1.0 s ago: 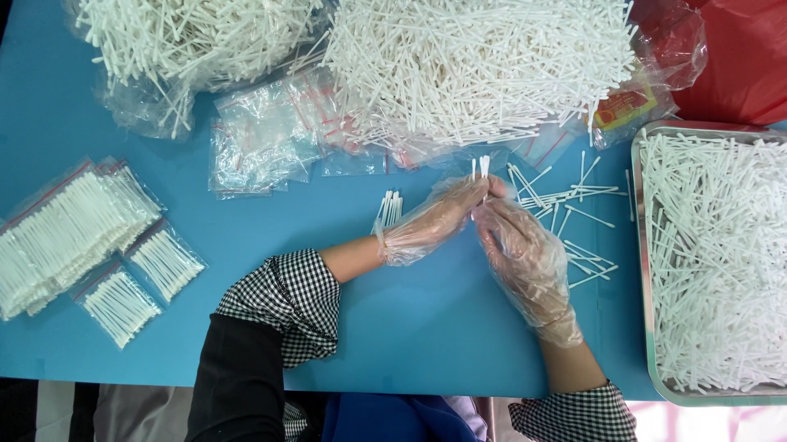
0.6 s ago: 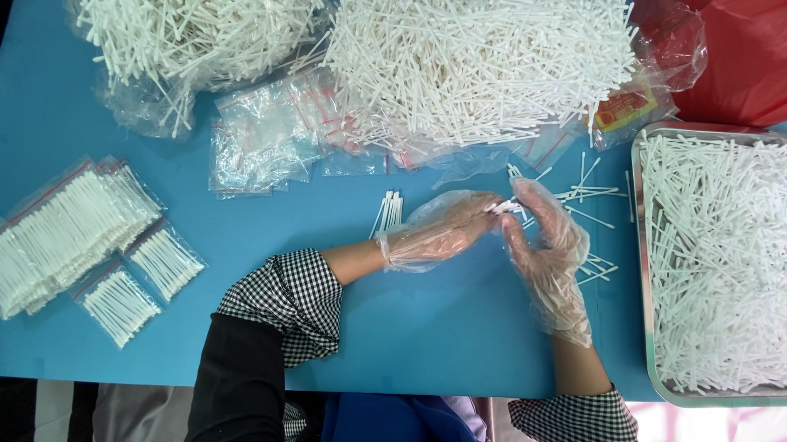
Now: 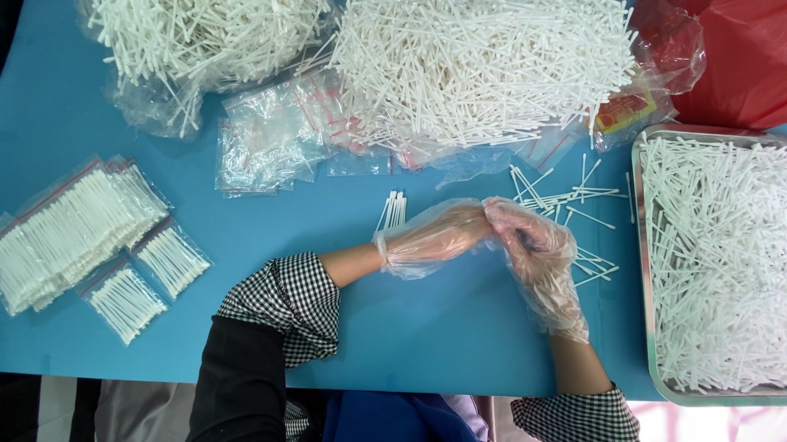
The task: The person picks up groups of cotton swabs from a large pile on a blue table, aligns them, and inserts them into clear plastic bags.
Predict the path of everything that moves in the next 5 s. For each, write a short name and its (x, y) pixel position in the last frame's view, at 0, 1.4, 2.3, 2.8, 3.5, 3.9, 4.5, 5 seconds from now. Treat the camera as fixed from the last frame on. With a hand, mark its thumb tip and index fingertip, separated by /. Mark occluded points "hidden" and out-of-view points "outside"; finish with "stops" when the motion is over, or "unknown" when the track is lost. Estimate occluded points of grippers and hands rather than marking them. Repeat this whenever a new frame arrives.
small bunch of white cotton swabs: hidden (384, 236) (406, 214) stops
small bunch of white cotton swabs: (548, 201) (548, 201) (541, 205) (529, 209) (521, 211) (524, 214) (559, 209) (552, 219)
left hand: (481, 219)/(472, 184) (411, 269)/(389, 199) (530, 223)/(552, 175) (505, 204)/(520, 184) (489, 187)/(484, 201) (504, 197)/(501, 201) (557, 229)/(571, 187) (558, 233)/(568, 211)
right hand: (489, 225)/(485, 217) (395, 200)/(384, 177) (526, 218)/(547, 183) (532, 216)/(535, 206) (523, 224)/(530, 214) (518, 221)/(536, 215) (549, 225)/(539, 213) (524, 231)/(524, 226)

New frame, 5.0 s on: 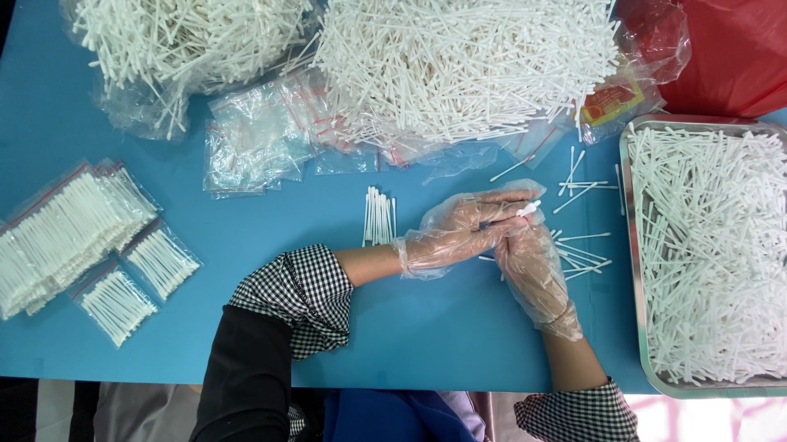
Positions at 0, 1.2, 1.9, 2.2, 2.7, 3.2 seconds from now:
small bunch of white cotton swabs: (529, 211) (503, 187) (480, 169) (477, 172) (485, 191) (487, 219)
left hand: (528, 224)/(537, 202) (506, 204)/(509, 197) (490, 186)/(498, 177) (480, 183)/(484, 180) (476, 202)/(490, 200) (471, 224)/(485, 227)
right hand: (502, 224)/(504, 219) (532, 194)/(536, 192) (477, 242)/(509, 176) (457, 247)/(469, 207) (493, 218)/(513, 178) (482, 224)/(479, 202)

